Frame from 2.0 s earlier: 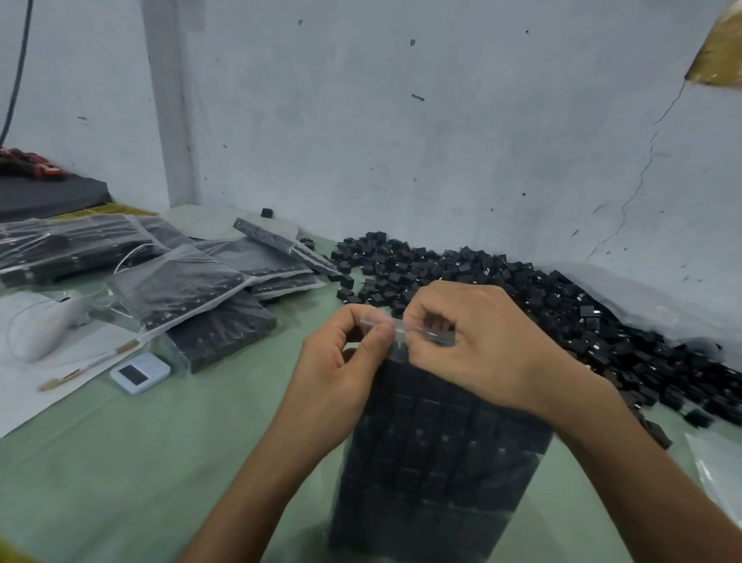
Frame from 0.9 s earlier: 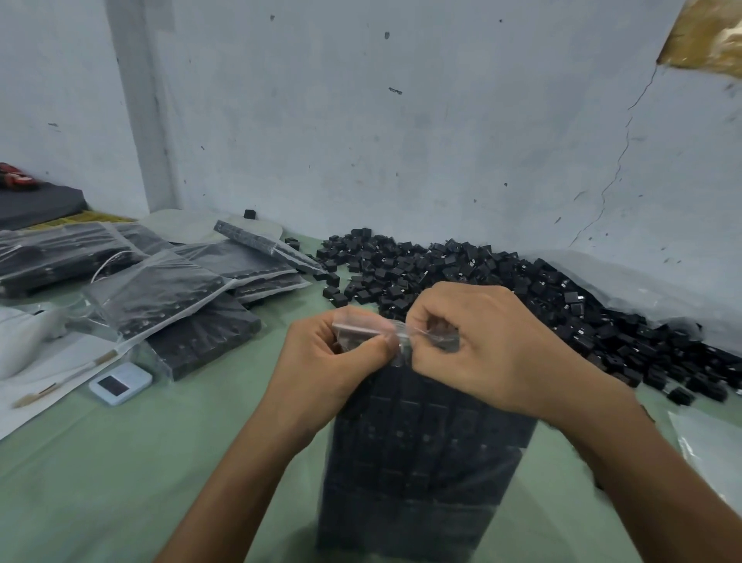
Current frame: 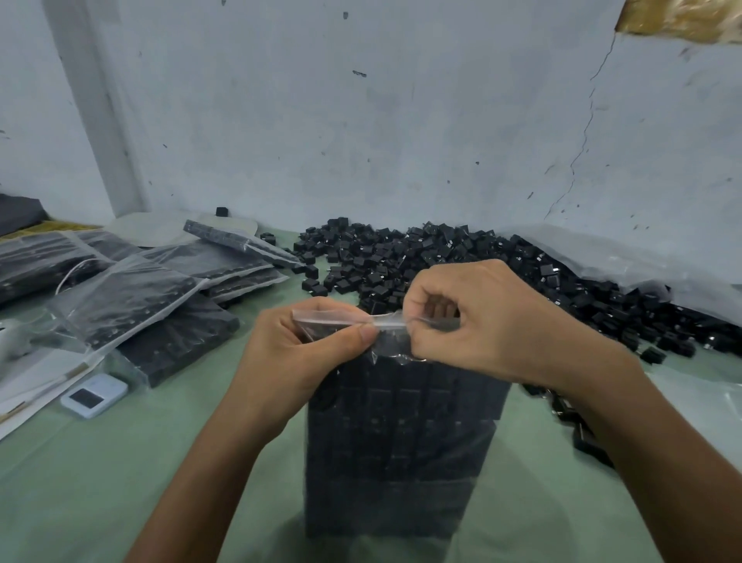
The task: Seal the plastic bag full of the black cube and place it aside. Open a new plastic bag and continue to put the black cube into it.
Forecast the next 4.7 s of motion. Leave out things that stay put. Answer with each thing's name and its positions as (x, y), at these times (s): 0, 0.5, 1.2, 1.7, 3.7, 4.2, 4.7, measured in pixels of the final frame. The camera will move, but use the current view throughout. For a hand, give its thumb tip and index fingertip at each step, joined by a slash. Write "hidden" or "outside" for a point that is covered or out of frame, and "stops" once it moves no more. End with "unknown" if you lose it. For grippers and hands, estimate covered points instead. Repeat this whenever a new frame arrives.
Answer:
clear zip bag packed with black cubes: (397, 432) (407, 428) (416, 424) (416, 427) hidden hidden (236, 259)
clear plastic zip bag: (705, 412) (705, 412) (705, 412) (705, 412) (705, 412) outside (544, 325)
left hand: (371, 332)/(369, 327) (375, 331)/(371, 324) (373, 339)/(367, 328) (406, 335)/(396, 329) unknown
right hand: (410, 336)/(420, 338) (439, 344)/(439, 336) (557, 345)/(565, 349) (465, 322)/(471, 333) (695, 486)/(703, 487) outside (489, 395)/(482, 402)

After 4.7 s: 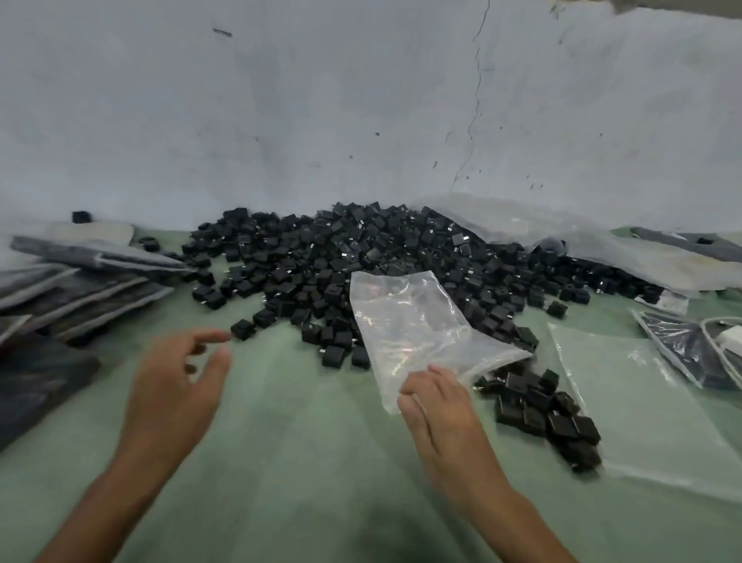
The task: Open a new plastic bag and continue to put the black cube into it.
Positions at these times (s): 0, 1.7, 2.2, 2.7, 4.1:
clear plastic zip bag: (420, 334) (338, 454) (292, 450) (248, 370) (217, 375)
left hand: (234, 350)/(240, 339) (418, 517)/(440, 495) (371, 551)/(416, 469) (235, 442)/(266, 409) (226, 408)/(230, 397)

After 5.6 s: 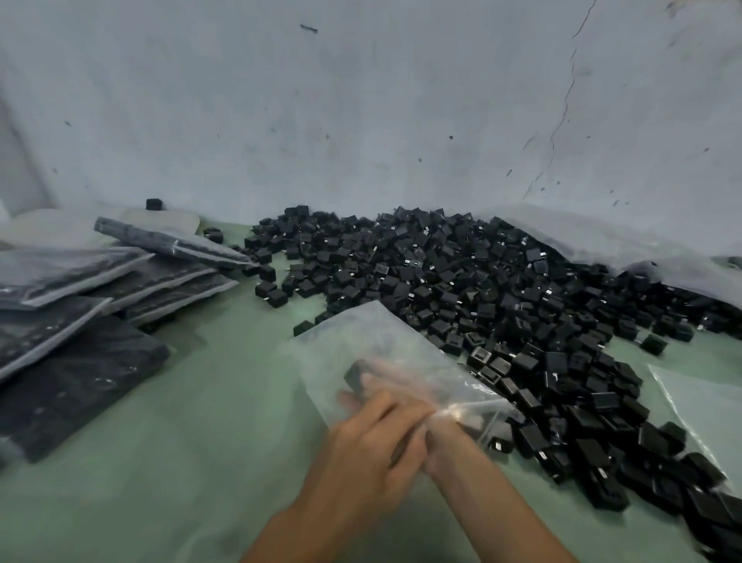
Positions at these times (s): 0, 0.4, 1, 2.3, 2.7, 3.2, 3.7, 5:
clear plastic zip bag: (388, 371) (421, 425) (465, 497) (463, 525) (445, 504) (449, 502) (447, 511) (448, 517)
black cube plug: hidden hidden (328, 438) (320, 446) stops
black cube plug: hidden hidden (435, 386) (435, 386) (432, 386) (579, 411) (526, 559) (349, 440)

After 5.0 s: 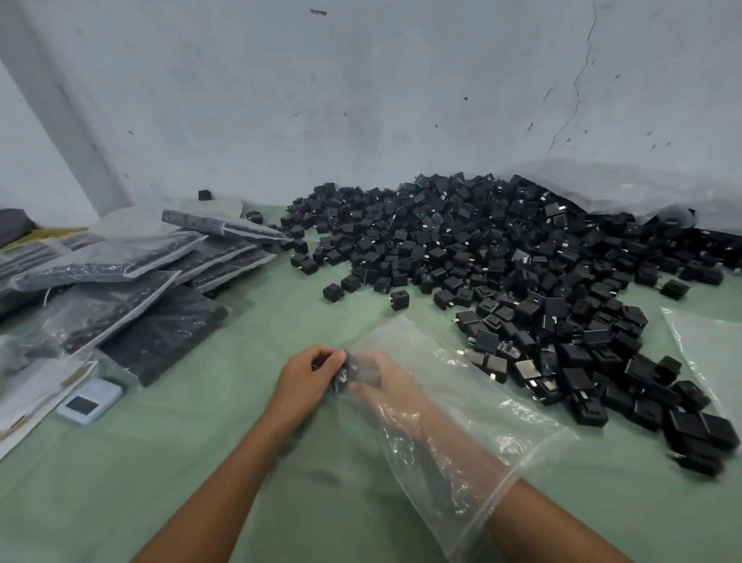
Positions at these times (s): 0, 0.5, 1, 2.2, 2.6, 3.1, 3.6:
clear plastic zip bag: (446, 430) (434, 428) (416, 422) (421, 425) (418, 418) (419, 402) (424, 411)
black cube plug: (340, 377) (332, 375) (322, 376) stops
black cube plug: (365, 371) (353, 372) (349, 380) (329, 371) (331, 371) (329, 372) (334, 367)
black cube plug: hidden hidden hidden (575, 425) (437, 437) (354, 362) (357, 359)
left hand: (340, 354)/(343, 361) (332, 348)/(333, 360) (325, 352)/(324, 362) stops
right hand: (353, 386)/(357, 360) (336, 391)/(341, 375) (362, 403)/(358, 373) (570, 435)/(562, 423) (455, 442)/(431, 428) (357, 363)/(352, 351) (353, 370)/(348, 354)

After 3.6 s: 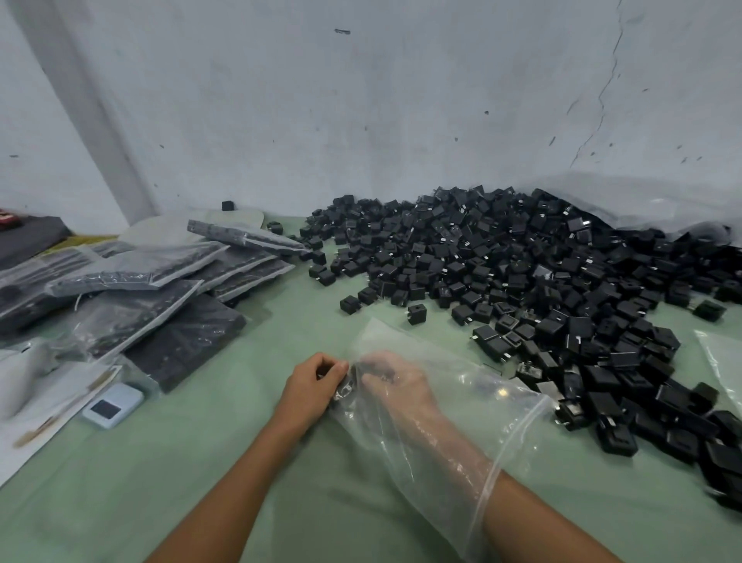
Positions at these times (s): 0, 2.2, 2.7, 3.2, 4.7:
clear plastic zip bag: (441, 430) (445, 440) (441, 441) (428, 453) (415, 458)
black cube plug: (342, 391) (325, 398) (325, 398) hidden hidden
black cube plug: (373, 374) (361, 389) (358, 390) (344, 393) (337, 386)
left hand: (344, 363)/(342, 374) (367, 347)/(356, 356) (373, 339)/(369, 349) (333, 356)/(332, 376) (339, 358)/(335, 381)
right hand: (369, 385)/(364, 368) (346, 396)/(349, 376) (349, 390)/(359, 375) (327, 402)/(345, 379) (518, 356)/(501, 354)

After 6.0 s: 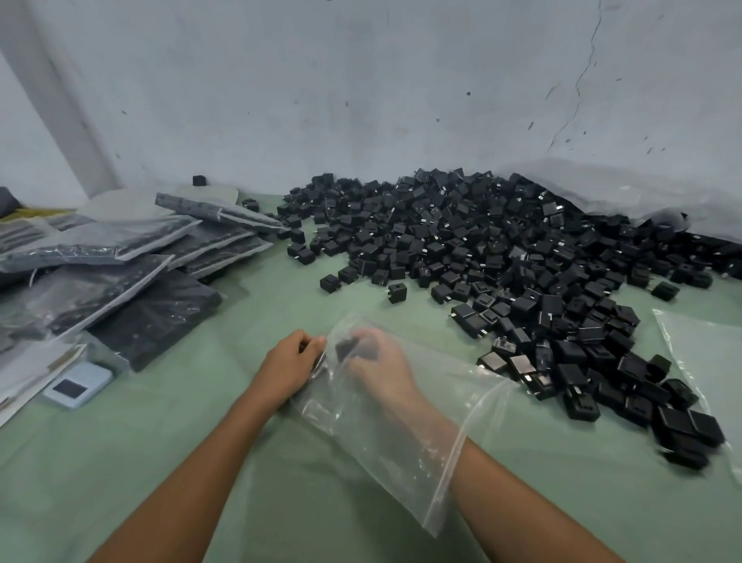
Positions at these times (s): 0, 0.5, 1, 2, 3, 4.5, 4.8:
black cube plug: (354, 348) (344, 351) (336, 354) (336, 353) (338, 340) (341, 341) hidden
black cube plug: (492, 363) (492, 363) (492, 363) (492, 363) (492, 363) (403, 386) (356, 338)
left hand: (321, 335)/(313, 355) (318, 333)/(311, 356) (318, 333)/(313, 358) (321, 328)/(318, 346) (333, 318)/(328, 342) stops
right hand: (347, 365)/(344, 351) (332, 361)/(338, 354) (346, 361)/(339, 348) (339, 367)/(346, 349) (436, 452)/(419, 447) (411, 403)/(398, 388) (370, 345)/(360, 339)

